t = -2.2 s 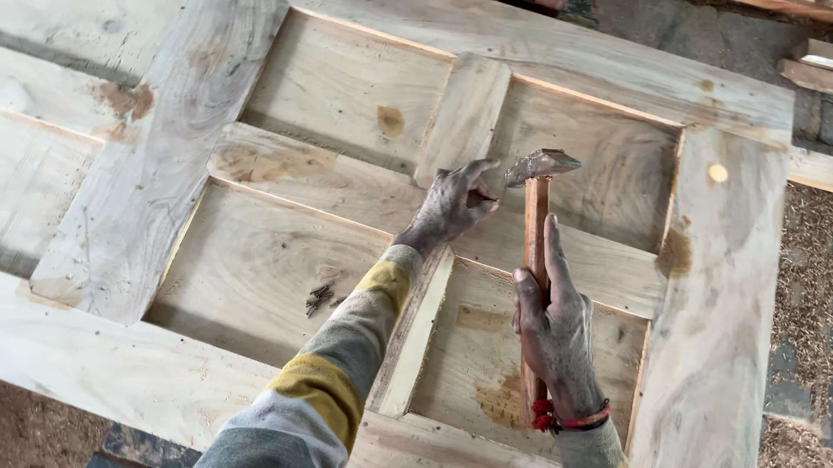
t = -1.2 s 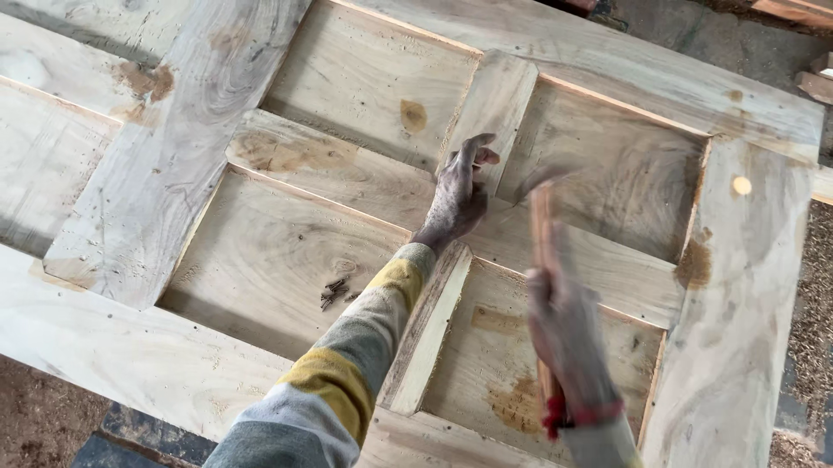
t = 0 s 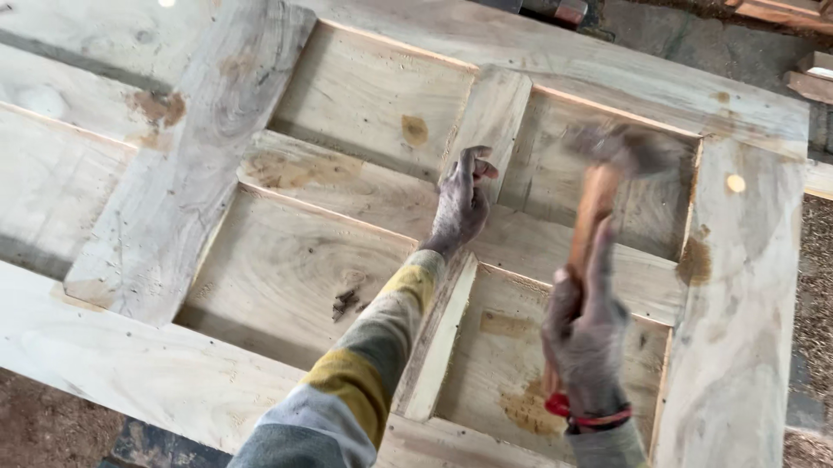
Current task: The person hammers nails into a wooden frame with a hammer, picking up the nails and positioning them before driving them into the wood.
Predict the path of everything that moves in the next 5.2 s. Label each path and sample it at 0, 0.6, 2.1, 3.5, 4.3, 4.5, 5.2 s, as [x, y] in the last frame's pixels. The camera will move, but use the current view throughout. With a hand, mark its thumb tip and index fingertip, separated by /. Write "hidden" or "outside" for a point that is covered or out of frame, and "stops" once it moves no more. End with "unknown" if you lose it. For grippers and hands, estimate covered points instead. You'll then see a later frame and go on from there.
wooden-handled hammer: [584, 241] [535, 270] [643, 395] [695, 380] [739, 313] [722, 324] [768, 303]
small metal nail: hidden hidden [419, 282] [662, 241] [656, 245] [656, 244] hidden
left hand: [465, 191]/[485, 147] [468, 204]/[486, 161] [412, 296]/[410, 281] [665, 248]/[659, 237] [654, 246]/[669, 206] [651, 249]/[661, 204] [611, 220]/[640, 177]
right hand: [570, 267]/[611, 221] [528, 284]/[549, 235] [622, 406]/[645, 350] [685, 398]/[690, 347] [726, 328]/[772, 279] [698, 321]/[747, 274] [760, 326]/[809, 276]

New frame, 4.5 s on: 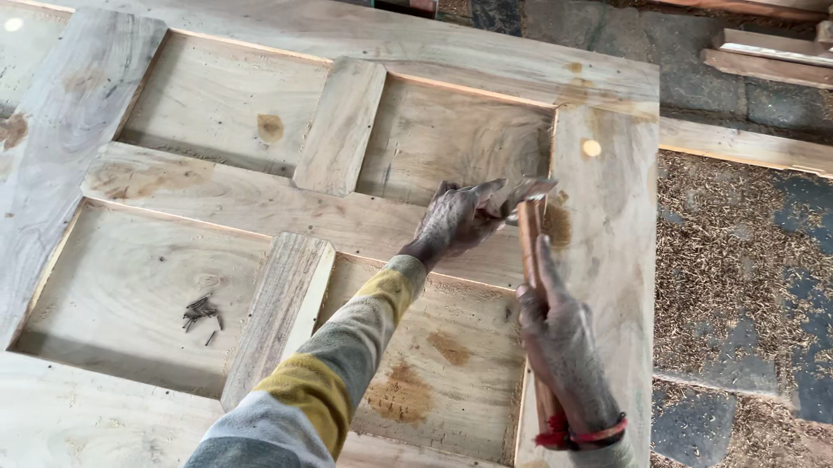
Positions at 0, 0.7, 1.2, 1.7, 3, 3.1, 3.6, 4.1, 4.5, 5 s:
wooden-handled hammer: [535, 279] [566, 253] [533, 282] [536, 279] [535, 289] [545, 275] [512, 300] [523, 283] [515, 288] [525, 288]
left hand: [502, 223]/[506, 180] [466, 200]/[483, 156] [463, 202]/[479, 160] [470, 207]/[486, 170] [472, 208]/[473, 168] [470, 211]/[474, 169] [436, 229]/[452, 200] [229, 298]/[233, 290] [244, 298]/[230, 288] [238, 280]/[245, 271]
right hand: [519, 281]/[546, 227] [562, 276]/[595, 221] [528, 267]/[551, 215] [531, 278]/[547, 232] [523, 295]/[539, 249] [528, 295]/[555, 241] [503, 300]/[522, 255] [512, 292]/[540, 249] [508, 292]/[542, 255] [517, 297]/[549, 255]

